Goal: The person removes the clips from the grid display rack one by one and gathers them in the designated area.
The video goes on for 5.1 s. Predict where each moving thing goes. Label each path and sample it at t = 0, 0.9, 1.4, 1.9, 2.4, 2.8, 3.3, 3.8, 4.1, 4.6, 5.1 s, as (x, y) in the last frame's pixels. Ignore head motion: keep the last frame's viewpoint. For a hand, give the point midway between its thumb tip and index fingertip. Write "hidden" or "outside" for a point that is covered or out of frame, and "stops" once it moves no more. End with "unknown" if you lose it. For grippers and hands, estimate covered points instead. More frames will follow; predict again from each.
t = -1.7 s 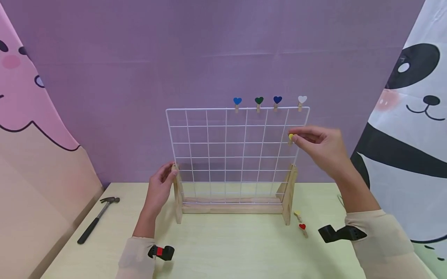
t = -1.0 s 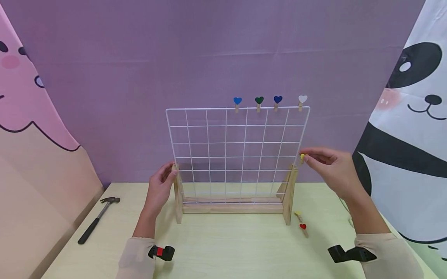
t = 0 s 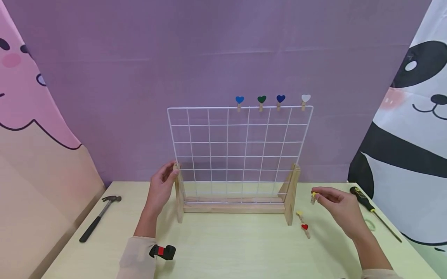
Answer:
yellow heart clip: (314, 197) (312, 213) stops
right hand: (319, 191) (314, 206) (315, 210) (314, 208) (313, 209) (318, 203) (325, 181) (329, 161) (330, 147) (326, 120) (315, 99)

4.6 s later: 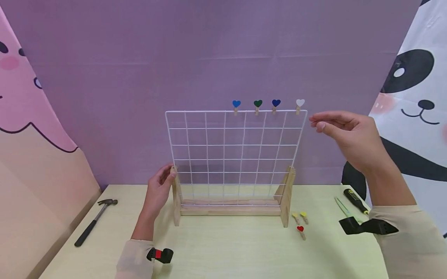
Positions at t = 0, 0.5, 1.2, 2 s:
right hand: (320, 123) (309, 104) (277, 91) (250, 94)

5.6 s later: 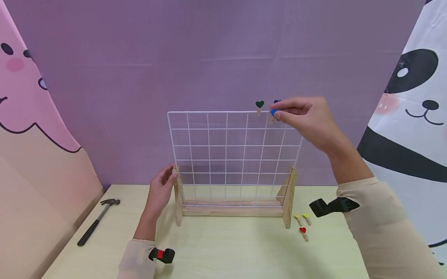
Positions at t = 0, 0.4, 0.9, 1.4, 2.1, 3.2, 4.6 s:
light blue heart clip: (273, 115) (287, 127) (296, 144) (308, 168) (311, 196) (316, 229) (315, 229)
right hand: (279, 114) (292, 125) (301, 142) (311, 167) (315, 192) (317, 223) (315, 226)

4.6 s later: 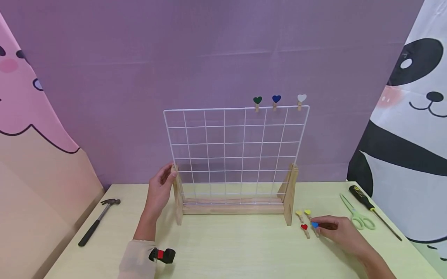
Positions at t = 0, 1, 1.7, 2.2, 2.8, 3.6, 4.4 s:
right hand: (317, 223) (328, 207) (332, 160) (331, 130) (324, 110) (303, 90) (277, 90)

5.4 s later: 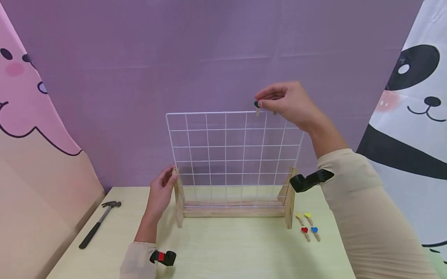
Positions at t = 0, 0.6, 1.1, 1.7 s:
green heart clip: (257, 107) (258, 106) (261, 100) (270, 94)
right hand: (265, 104) (265, 105) (268, 98) (276, 93)

